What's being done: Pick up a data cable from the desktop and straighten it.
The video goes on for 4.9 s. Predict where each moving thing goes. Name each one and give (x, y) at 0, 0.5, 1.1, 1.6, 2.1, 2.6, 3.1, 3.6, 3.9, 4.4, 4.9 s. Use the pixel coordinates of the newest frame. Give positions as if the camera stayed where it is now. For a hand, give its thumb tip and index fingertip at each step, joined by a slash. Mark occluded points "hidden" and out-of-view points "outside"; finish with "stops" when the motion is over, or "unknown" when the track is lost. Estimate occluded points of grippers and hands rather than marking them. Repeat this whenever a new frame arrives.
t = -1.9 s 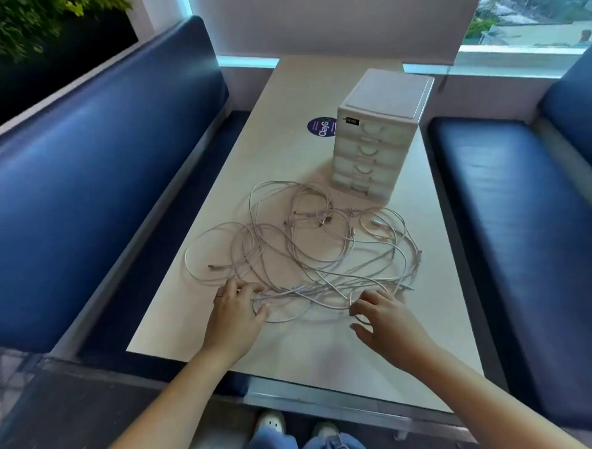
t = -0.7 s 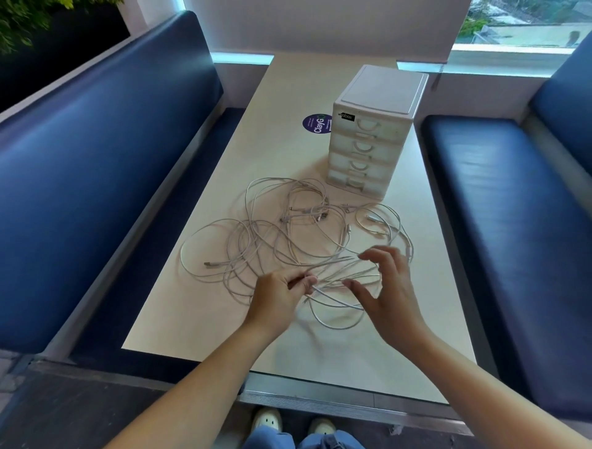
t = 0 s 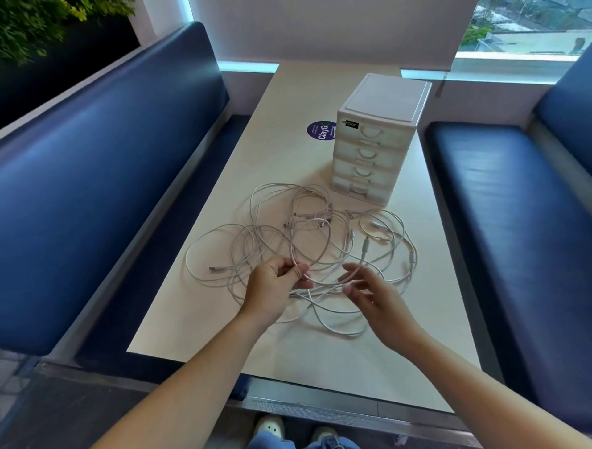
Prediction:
white data cable: (326, 284) (335, 275) (328, 271) (323, 269) (304, 271) (283, 268) (275, 256) (297, 254) (311, 260) (321, 251) (329, 255)
left hand: (303, 267)/(306, 271) (305, 242)/(290, 232) (326, 240)/(329, 237) (300, 224)/(308, 226) (258, 202)/(278, 210) (196, 191)/(219, 206) (144, 165)/(170, 177) (105, 166)/(133, 176) (102, 164)/(134, 173) (138, 168)/(158, 170) (158, 180)/(172, 185)
right hand: (344, 289)/(341, 273) (346, 258)/(346, 264) (327, 274)/(327, 286) (325, 267)/(327, 286) (309, 281)/(314, 297) (291, 274)/(304, 281) (287, 268)/(295, 264) (313, 260)/(333, 274) (325, 262)/(346, 279) (339, 251)/(356, 279) (345, 256)/(366, 278)

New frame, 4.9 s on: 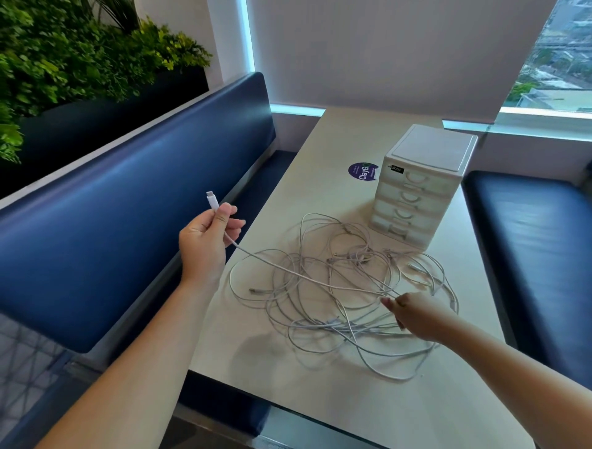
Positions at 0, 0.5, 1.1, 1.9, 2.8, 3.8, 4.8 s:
white data cable: (368, 292) (304, 315) (330, 287) (338, 268) (328, 290) (346, 244) (353, 305)
left hand: (226, 205)/(237, 210) (269, 202)/(283, 206) (262, 209)/(285, 211) (259, 193)/(274, 189) (303, 232)/(304, 242) (262, 205)/(270, 214) (242, 181)/(250, 176)
right hand: (383, 295)/(404, 321) (290, 296)/(290, 277) (328, 265)/(329, 277) (346, 275)/(354, 295) (363, 266)/(372, 288) (374, 257)/(378, 270) (383, 290)/(381, 290)

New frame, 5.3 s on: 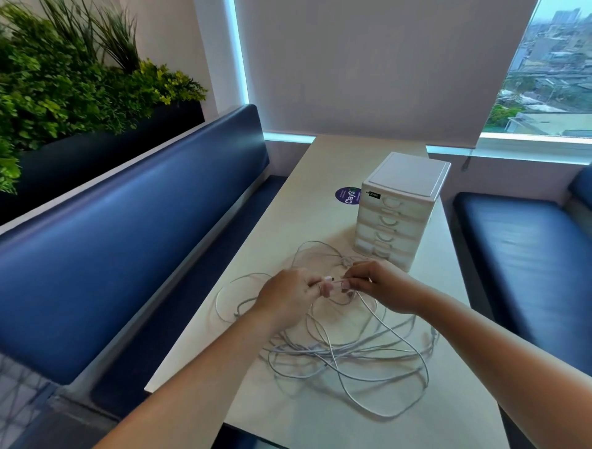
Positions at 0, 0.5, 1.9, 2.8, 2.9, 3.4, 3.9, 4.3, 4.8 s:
white data cable: (340, 280) (326, 242) (298, 210) (293, 242) (292, 240) (292, 237) (289, 220) (291, 208) (289, 219)
left hand: (334, 281)/(329, 295) (288, 227)/(295, 246) (224, 204)/(237, 221) (224, 220)/(237, 234) (220, 216)/(234, 230) (223, 208)/(238, 222) (205, 210)/(220, 224) (208, 207)/(225, 221) (207, 206)/(223, 219)
right hand: (341, 284)/(342, 291) (353, 256)/(358, 270) (354, 232)/(356, 233) (395, 265)/(378, 250) (396, 268)/(381, 259) (344, 273)/(337, 269) (354, 239)/(353, 239) (363, 219)/(361, 219) (359, 246)/(348, 245)

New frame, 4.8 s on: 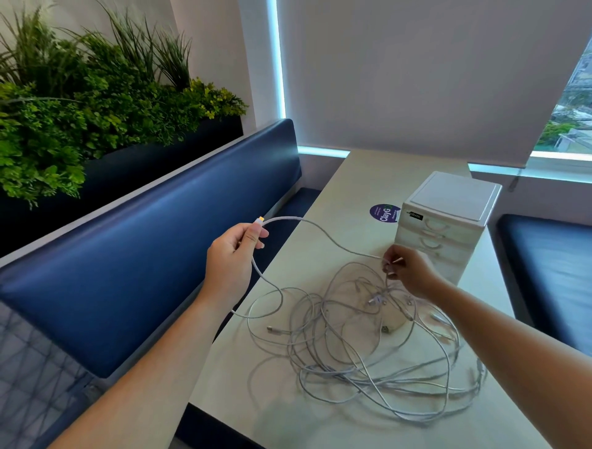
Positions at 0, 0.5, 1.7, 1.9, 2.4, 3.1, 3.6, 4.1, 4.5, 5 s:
white data cable: (328, 237) (326, 215) (336, 187) (325, 244) (334, 266) (332, 274) (342, 273) (388, 355) (320, 333) (333, 302)
left hand: (253, 221)/(267, 235) (251, 220)/(265, 234) (253, 218)/(268, 231) (238, 217)/(254, 230) (249, 215)/(261, 228) (239, 212)/(252, 224) (248, 214)/(257, 222) (225, 234)/(235, 206) (213, 232)/(227, 235) (188, 213)/(194, 205)
right hand: (398, 269)/(387, 267) (388, 252)/(384, 244) (410, 236)/(405, 235) (413, 278)/(408, 279) (434, 324)/(426, 329) (430, 337)/(423, 346) (445, 328)/(454, 361) (414, 353)/(405, 337) (342, 322)/(336, 290) (347, 303)/(343, 303)

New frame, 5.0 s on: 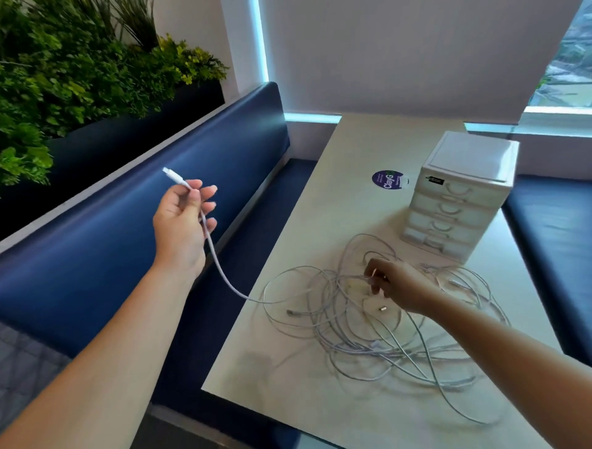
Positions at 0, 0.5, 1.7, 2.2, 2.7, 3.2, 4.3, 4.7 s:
white data cable: (365, 280) (371, 358) (393, 384) (390, 383) (370, 376) (357, 366) (369, 370) (374, 373)
tangled bunch of white cables: (381, 313) (381, 313) (381, 313) (381, 313) (381, 313) (379, 287) stops
left hand: (193, 194)/(200, 185) (215, 186)/(233, 182) (241, 224)/(258, 220) (239, 226)/(255, 224) (235, 229)/(251, 227) (232, 226)/(249, 226) (239, 225)/(255, 225) (266, 234)/(278, 239)
right hand: (372, 278)/(368, 279) (384, 351)/(380, 356) (374, 357)/(372, 355) (364, 346)/(370, 335) (338, 293)/(322, 287) (342, 286)/(338, 289) (330, 290)/(325, 293) (340, 251)/(332, 250)

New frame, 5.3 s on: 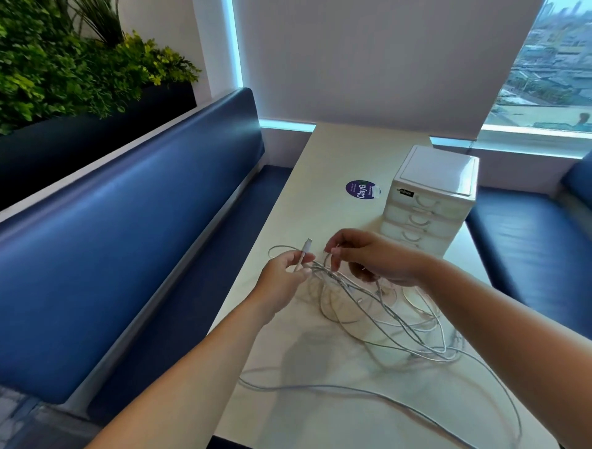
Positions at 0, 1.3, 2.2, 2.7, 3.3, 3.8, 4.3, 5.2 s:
white data cable: (388, 398) (394, 398) (394, 402) (401, 406) (408, 404) (386, 366) (381, 354) (399, 366)
tangled bunch of white cables: (375, 301) (384, 306) (374, 307) (380, 305) (381, 304) (379, 300) (388, 298) (420, 323)
left hand: (309, 267)/(315, 257) (324, 259)/(326, 262) (314, 272)/(311, 279) (307, 271)/(306, 280) (305, 280)/(295, 293) (285, 262)/(276, 277) (301, 275)/(294, 286) (362, 267)/(365, 284)
right hand: (333, 252)/(329, 255) (345, 282)/(345, 285) (355, 276)/(348, 275) (344, 321)/(348, 319) (378, 240)/(381, 248) (411, 239)/(418, 242) (448, 208)/(438, 220) (413, 281)/(426, 293)

